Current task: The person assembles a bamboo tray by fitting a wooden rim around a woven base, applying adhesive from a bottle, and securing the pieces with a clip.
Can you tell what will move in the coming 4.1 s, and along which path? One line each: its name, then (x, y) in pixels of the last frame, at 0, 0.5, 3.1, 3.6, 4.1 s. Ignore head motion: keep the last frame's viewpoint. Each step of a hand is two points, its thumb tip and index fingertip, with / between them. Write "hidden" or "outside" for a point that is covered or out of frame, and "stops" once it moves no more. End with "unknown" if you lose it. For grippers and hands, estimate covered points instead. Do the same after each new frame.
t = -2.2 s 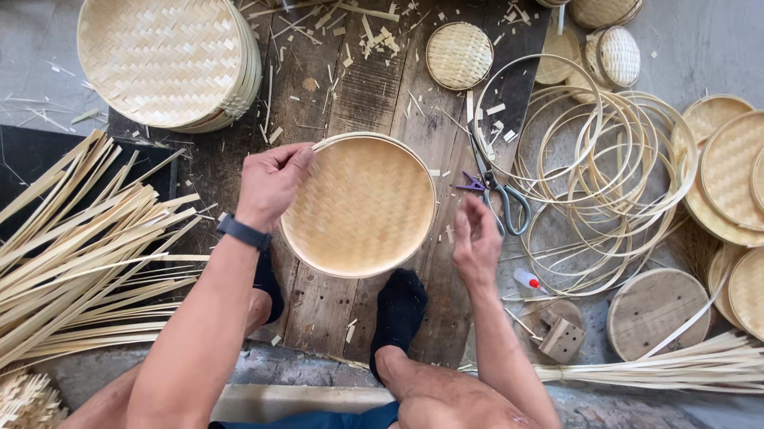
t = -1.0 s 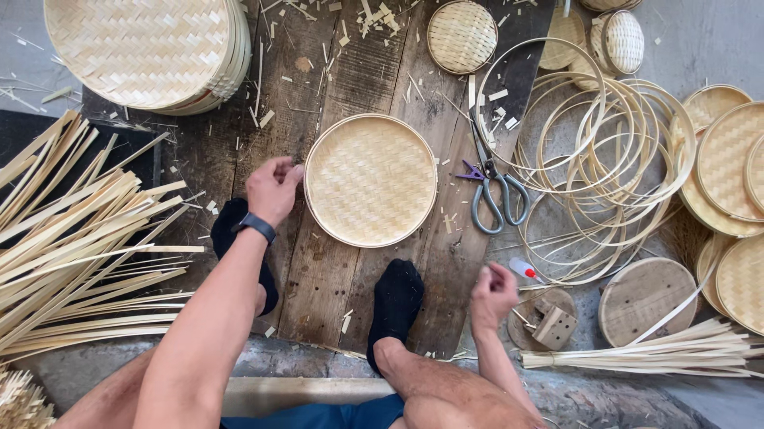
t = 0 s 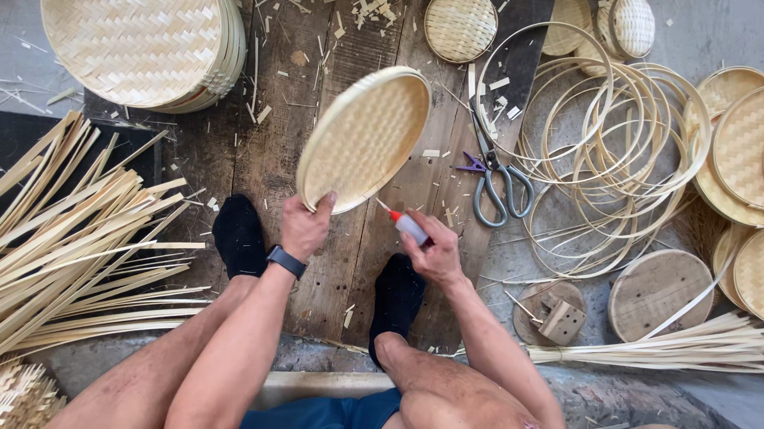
rimmed woven bamboo tray: (364, 139) (381, 158) outside hidden hidden
glue bottle with red cap: (408, 226) (390, 219) (506, 268) stops
round woven bamboo base: hidden hidden hidden (369, 163) (364, 182)
thin bamboo rim hoop: (544, 91) (544, 91) (544, 91) (555, 103) (444, 188)
right hand: (405, 234)/(409, 210) (386, 225)/(388, 204) (609, 226)/(608, 222) (532, 169)/(535, 163) (422, 218)/(422, 209)

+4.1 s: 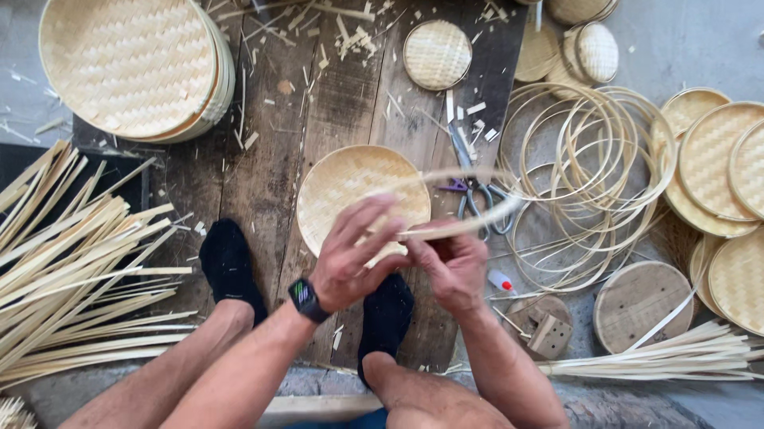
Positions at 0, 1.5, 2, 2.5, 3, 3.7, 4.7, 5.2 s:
round woven bamboo base: (362, 203) (352, 200) (349, 201) (343, 200) (341, 197) (343, 199) (340, 196) (336, 195)
thin bamboo rim hoop: (439, 205) (355, 211) (353, 212) (350, 212) (345, 202) (348, 202) (352, 205) (342, 204)
purple clip: (455, 185) (443, 179) (438, 158) (341, 130) (332, 130) (332, 130) (332, 130) (345, 151)
left hand: (400, 261)/(398, 223) (322, 145)/(324, 141) (324, 145)/(337, 140) (325, 141)/(329, 135) (311, 250)/(308, 225) (310, 257)/(298, 250) (318, 160)/(314, 140) (307, 140)/(315, 134)
right hand: (421, 237)/(421, 228) (433, 185)/(439, 162) (424, 169)/(434, 147) (350, 136)/(348, 123) (355, 267)/(354, 256) (371, 266)/(361, 260) (354, 196)/(363, 163) (349, 160)/(353, 136)

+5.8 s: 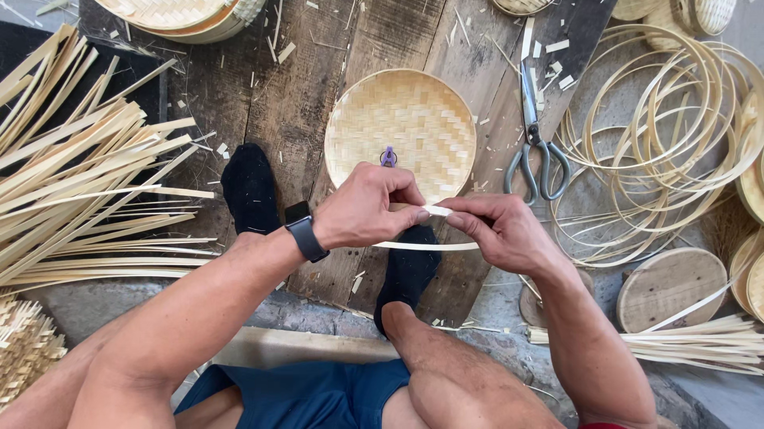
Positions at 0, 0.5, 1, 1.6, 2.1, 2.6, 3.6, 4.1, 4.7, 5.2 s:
thin bamboo rim hoop: (420, 229) (423, 232) (433, 238) (438, 239) (439, 237) (418, 210) (408, 148) stops
purple clip: (388, 157) (388, 157) (388, 157) (388, 157) (388, 157) (388, 157) (388, 157) (404, 151) (428, 142) (448, 48)
left hand: (424, 214)/(419, 209) (424, 214)/(419, 208) (425, 228)/(422, 219) (430, 225)/(426, 218) (431, 228)/(427, 218) (421, 166)/(417, 162) (404, 76)/(398, 72) stops
right hand: (451, 220)/(440, 208) (448, 219)/(440, 203) (446, 233)/(433, 216) (453, 230)/(440, 213) (449, 234)/(434, 219) (461, 175)/(447, 167) (476, 122)/(478, 117) (402, 174)/(387, 155) (416, 164)/(420, 152) (446, 84)/(452, 62)

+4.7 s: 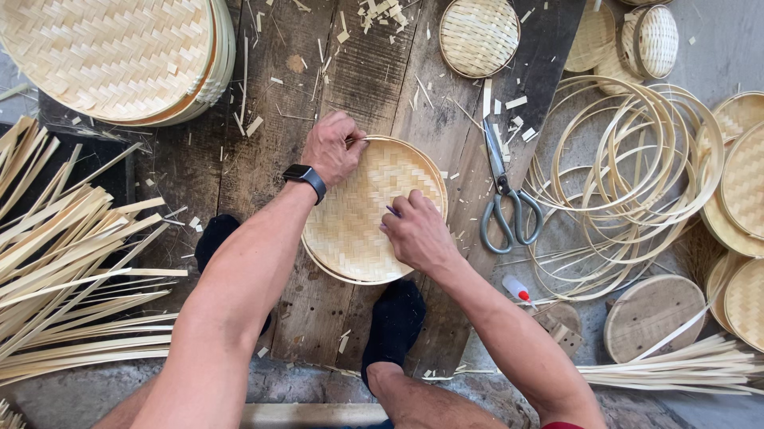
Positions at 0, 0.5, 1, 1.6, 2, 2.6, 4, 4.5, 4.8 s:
round woven bamboo base: (374, 210) (370, 208) (369, 203) (377, 198) (374, 193) (372, 197) (365, 189) (352, 184) (348, 178)
thin bamboo rim hoop: (374, 211) (373, 211) (372, 205) (375, 193) (374, 187) (375, 189) (370, 184) stops
purple clip: (392, 212) (401, 141) (305, 148) stops
left hand: (362, 141)/(355, 139) (363, 142)/(354, 140) (360, 134)/(353, 134) (341, 268)/(327, 255) (346, 259)/(325, 253) stops
right hand: (384, 226)/(387, 214) (405, 153)/(408, 133) (383, 188)/(400, 148) (388, 270)/(392, 262) (393, 263)/(392, 258) (385, 265)/(391, 249) (398, 266)/(390, 261) (387, 186)/(380, 158) (339, 123)/(361, 113)

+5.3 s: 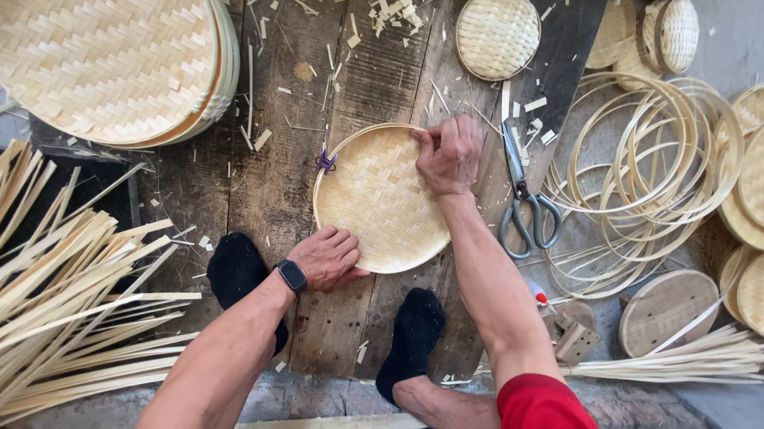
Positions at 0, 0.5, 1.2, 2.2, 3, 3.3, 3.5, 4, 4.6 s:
left hand: (366, 270)/(348, 256) (371, 268)/(351, 257) (372, 269)/(355, 257) (371, 267)/(355, 255) (372, 270)/(356, 257) stops
right hand: (415, 134)/(434, 140) (456, 170)/(461, 161) (459, 190)/(469, 193) (451, 180)/(462, 188) (437, 147)/(442, 144) (444, 158)/(457, 160) (457, 180)/(470, 178) (404, 264)/(404, 255) (392, 273)/(392, 261)

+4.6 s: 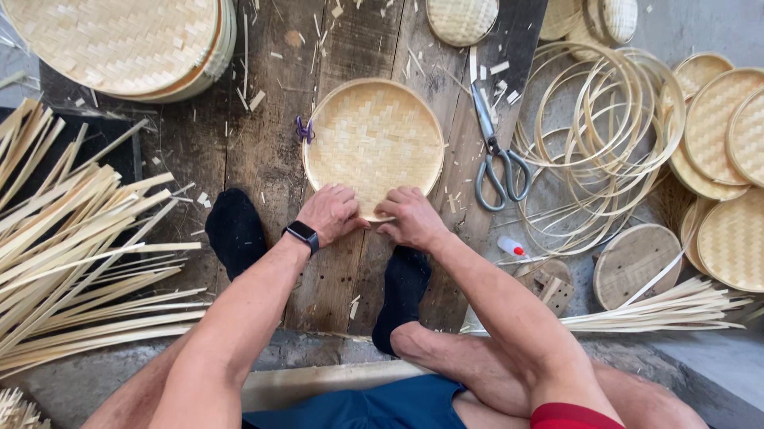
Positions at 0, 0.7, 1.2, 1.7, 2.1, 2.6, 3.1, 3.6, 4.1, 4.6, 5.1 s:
round woven bamboo base: (372, 149) (377, 151) (377, 147) (375, 146) (360, 145) (366, 136) (367, 132) (366, 134) (368, 139) (479, 215) (532, 216)
thin bamboo rim hoop: (372, 149) (377, 151) (377, 147) (375, 146) (360, 145) (366, 136) (367, 132) (366, 134) (368, 139) (479, 220) (532, 214)
purple clip: (306, 130) (306, 130) (306, 130) (306, 130) (306, 130) (306, 130) (306, 130) (306, 130) (306, 130) (327, 163) hidden
left hand: (368, 224)/(351, 213) (357, 220)/(354, 216) (358, 217)/(355, 214) (357, 220)/(350, 212) (338, 214)/(339, 212) (351, 212)/(348, 210) (348, 206)/(349, 203) (329, 190)/(313, 200) (345, 202)/(329, 197) (449, 255)/(439, 243) (517, 233)/(512, 212)
right hand: (382, 226)/(382, 214) (388, 222)/(383, 219) (383, 218)/(377, 216) (377, 227)/(380, 217) (378, 219)/(376, 215) (370, 212)/(365, 209) (367, 214)/(383, 202) (351, 211)/(374, 199) (374, 213)/(379, 201) (472, 246)/(508, 239) (589, 164)/(572, 192)

